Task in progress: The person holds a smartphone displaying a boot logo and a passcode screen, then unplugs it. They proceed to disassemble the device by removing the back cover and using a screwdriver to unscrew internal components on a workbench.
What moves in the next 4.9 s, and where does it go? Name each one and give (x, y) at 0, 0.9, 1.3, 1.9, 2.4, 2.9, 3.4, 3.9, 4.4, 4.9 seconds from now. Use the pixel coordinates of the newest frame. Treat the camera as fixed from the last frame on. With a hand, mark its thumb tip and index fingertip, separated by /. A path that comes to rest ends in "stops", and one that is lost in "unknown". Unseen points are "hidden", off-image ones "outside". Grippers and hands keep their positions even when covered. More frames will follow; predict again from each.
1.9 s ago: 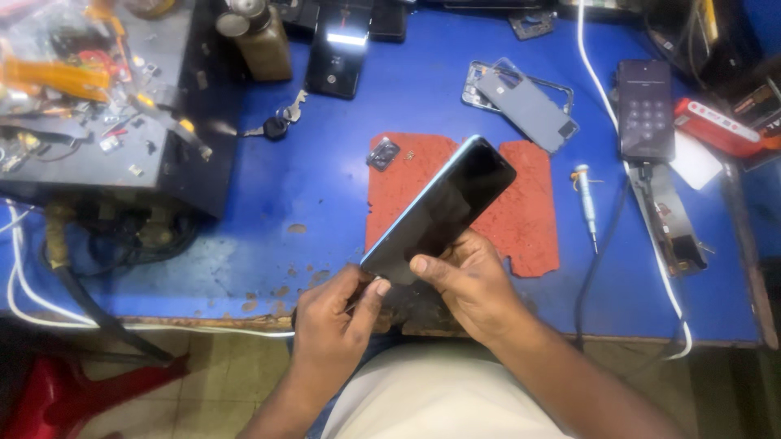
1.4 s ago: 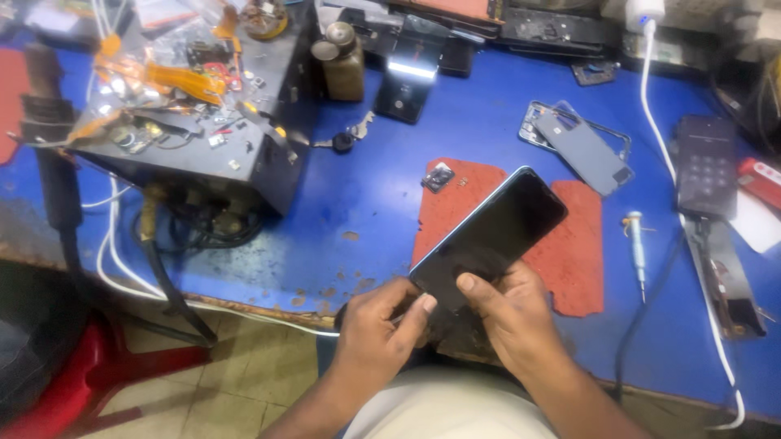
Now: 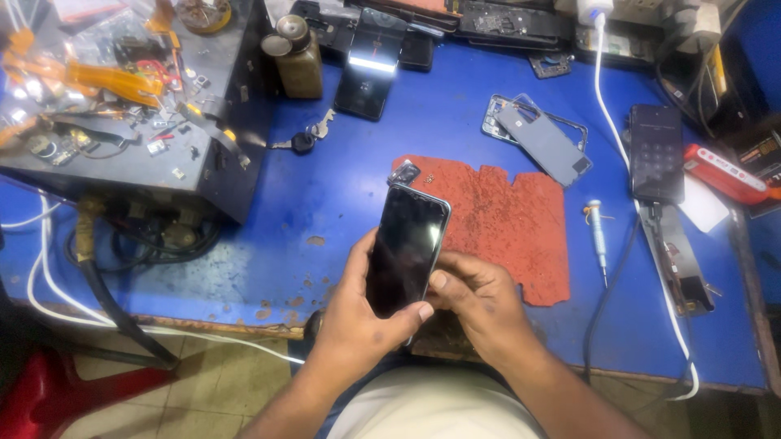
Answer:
blue smartphone: (406, 252) (426, 249) (607, 185) (525, 248) (470, 273) (456, 257) (452, 253) (456, 256) (468, 247) (494, 238)
shiny blue phone back cover with grey inside: hidden hidden hidden hidden (470, 273) (456, 257) (452, 253) (456, 256) (468, 247) (497, 239)
white charging cable: (201, 335) (208, 334) (197, 348) (346, 389) stops
left hand: (429, 308)/(389, 228) (388, 322)/(396, 316) (347, 391)/(348, 387) (422, 380)/(437, 338) (426, 279)/(430, 259) (423, 262)/(421, 242) (427, 256)/(421, 228) (429, 258)/(428, 229) (464, 258)/(463, 218) (484, 238)/(483, 226)
right hand: (439, 275)/(420, 257) (432, 278)/(431, 245) (580, 220)/(598, 182) (551, 269)/(562, 251) (562, 277)/(571, 259) (539, 285)/(538, 266) (541, 290)/(543, 273) (732, 281)/(736, 269) (736, 273)/(740, 272) (548, 244)/(550, 229)

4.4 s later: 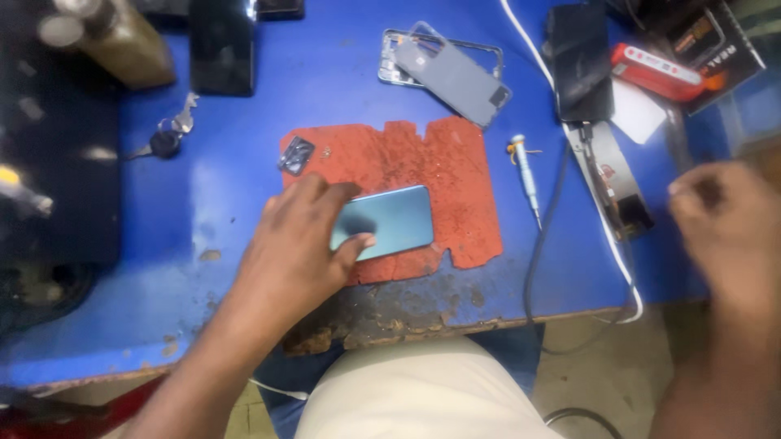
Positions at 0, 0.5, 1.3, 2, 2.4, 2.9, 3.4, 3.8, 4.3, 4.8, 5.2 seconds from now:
blue smartphone: (366, 226) (397, 208) (397, 204) (400, 204) (400, 205) (402, 209) (402, 213) (402, 211) (402, 212) (362, 214) (364, 212)
shiny blue phone back cover with grey inside: (366, 226) (400, 208) (402, 204) (404, 204) (404, 205) (406, 210) (406, 213) (406, 211) (407, 212) (307, 215) (310, 211)
left hand: (364, 240)/(354, 192) (387, 209)/(381, 196) (383, 213)/(383, 191) (376, 218)/(377, 203) (380, 217)/(377, 205) (388, 223)/(385, 204) (382, 224)/(384, 206) (381, 223)/(382, 206) (383, 223)/(387, 204) (411, 227)/(426, 192) (420, 227)/(429, 184)
right hand: (675, 186)/(680, 184) (460, 202)/(457, 185) (454, 194)/(456, 181) (442, 194)/(447, 192) (455, 195)/(450, 183) (458, 195)/(447, 186) (479, 189)/(460, 189) (463, 190)/(456, 192) (465, 196)/(463, 197) (457, 197)/(458, 195) (478, 205)/(457, 194)

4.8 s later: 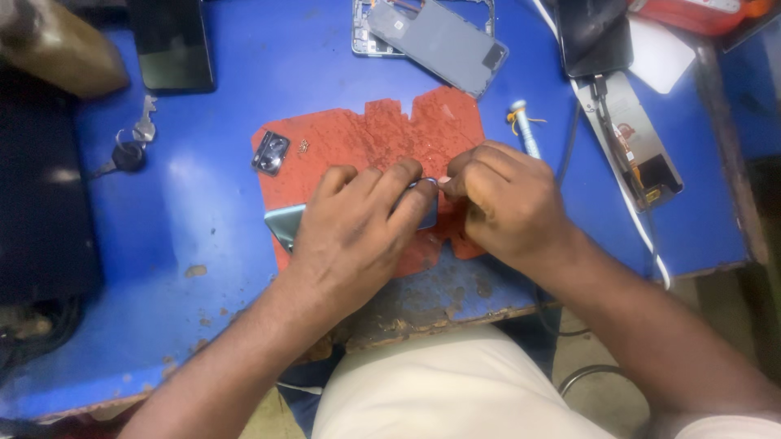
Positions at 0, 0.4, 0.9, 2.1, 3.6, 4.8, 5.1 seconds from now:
blue smartphone: (351, 216) (353, 215) (351, 214) (349, 213) (354, 210) (379, 232) (375, 234)
shiny blue phone back cover with grey inside: (288, 224) (290, 221) (288, 221) (287, 219) (293, 211) (383, 229) (382, 231)
left hand: (410, 225)/(423, 185) (419, 226)/(426, 177) (425, 241)/(425, 187) (430, 242)/(419, 199) (418, 232)/(407, 206) (355, 280)/(330, 203) (355, 279)/(324, 201)
right hand: (460, 185)/(461, 185) (485, 192)/(460, 183) (483, 190)/(466, 188) (473, 214)/(467, 211) (472, 222)/(464, 215) (421, 225)/(420, 186) (415, 225)/(415, 185)

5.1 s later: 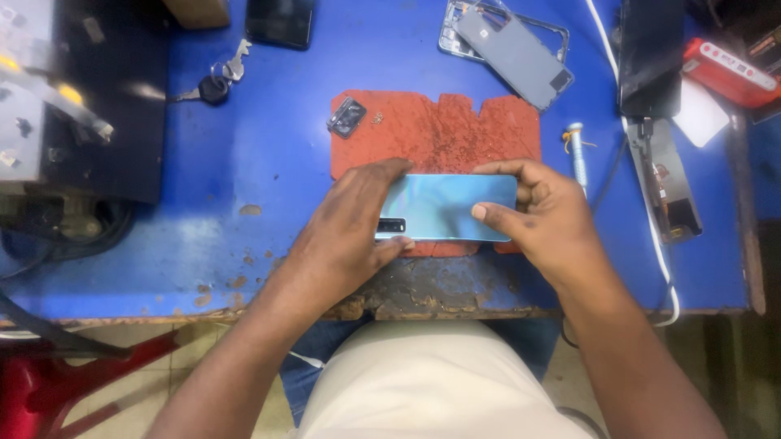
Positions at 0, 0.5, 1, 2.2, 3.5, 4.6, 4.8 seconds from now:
blue smartphone: (437, 209) (423, 210) (408, 213) (427, 226) (428, 213) (420, 203) (421, 203)
shiny blue phone back cover with grey inside: (443, 207) (447, 203) (446, 198) (458, 150) (478, 123) stops
light blue precision screwdriver: (577, 160) (577, 160) (577, 160) (577, 160) (577, 160) (593, 190) (552, 211)
left hand: (410, 245)/(404, 165) (407, 249)/(403, 163) (402, 251)/(403, 156) (402, 252)/(395, 183) (388, 253)/(373, 180) (386, 247)/(377, 170) (387, 246)/(376, 169)
right hand: (473, 209)/(477, 175) (481, 203)/(480, 165) (474, 197)/(470, 156) (558, 166)/(569, 83) (633, 136)/(623, 120) (570, 197)/(633, 141) (528, 222)/(582, 174)

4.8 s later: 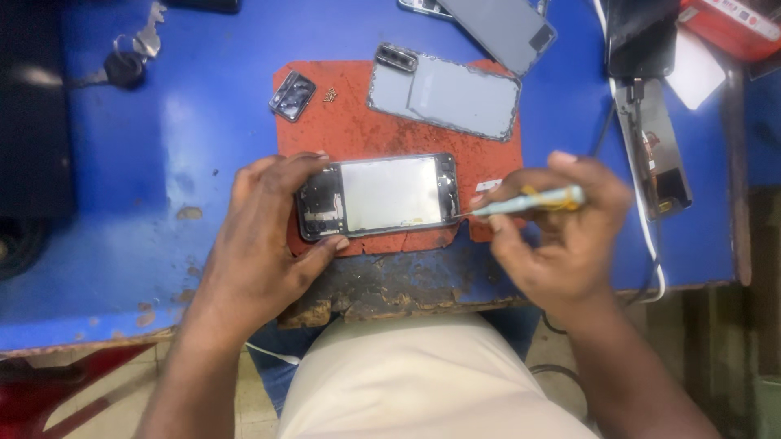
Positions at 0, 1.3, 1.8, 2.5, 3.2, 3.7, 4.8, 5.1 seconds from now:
light blue precision screwdriver: (525, 204) (469, 233) (452, 228) (487, 234) (469, 214) (491, 215) (497, 210) (489, 216)
left hand: (342, 245)/(320, 161) (342, 250)/(318, 163) (343, 246)/(319, 162) (428, 213)/(430, 201) (432, 215)/(428, 203) (438, 224)/(429, 205) (381, 127)/(376, 123) (377, 131)/(373, 133)
right hand: (500, 212)/(560, 163) (453, 242)/(479, 210) (480, 212)/(455, 206) (485, 212)/(463, 201) (471, 212)/(468, 182) (493, 212)/(497, 181) (491, 215)/(509, 178) (488, 214)/(502, 189)

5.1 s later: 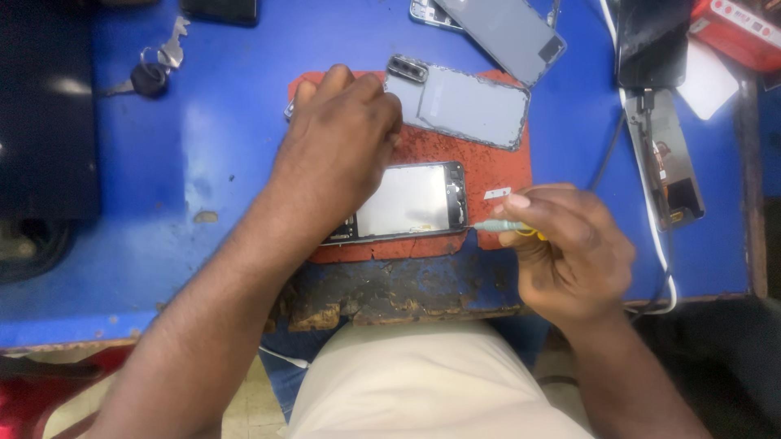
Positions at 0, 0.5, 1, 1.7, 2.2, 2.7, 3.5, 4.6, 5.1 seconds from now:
light blue precision screwdriver: (508, 227) (514, 222) (487, 231) (490, 220) (487, 223) (488, 227) (509, 227) (513, 198) (479, 195)
left hand: (392, 133)/(387, 134) (389, 135)/(386, 136) (389, 134)/(386, 133) (424, 184)/(438, 168) (439, 220)/(440, 206) (442, 218)/(439, 205) (441, 221)/(440, 206) (387, 124)/(384, 121) (391, 130)/(386, 133)
right hand: (502, 219)/(518, 197) (519, 211)/(533, 188) (478, 243)/(471, 237) (502, 218)/(488, 206) (502, 214)/(494, 200) (491, 233)/(483, 216) (509, 218)/(509, 193) (494, 201)/(483, 191) (508, 192)/(485, 182)

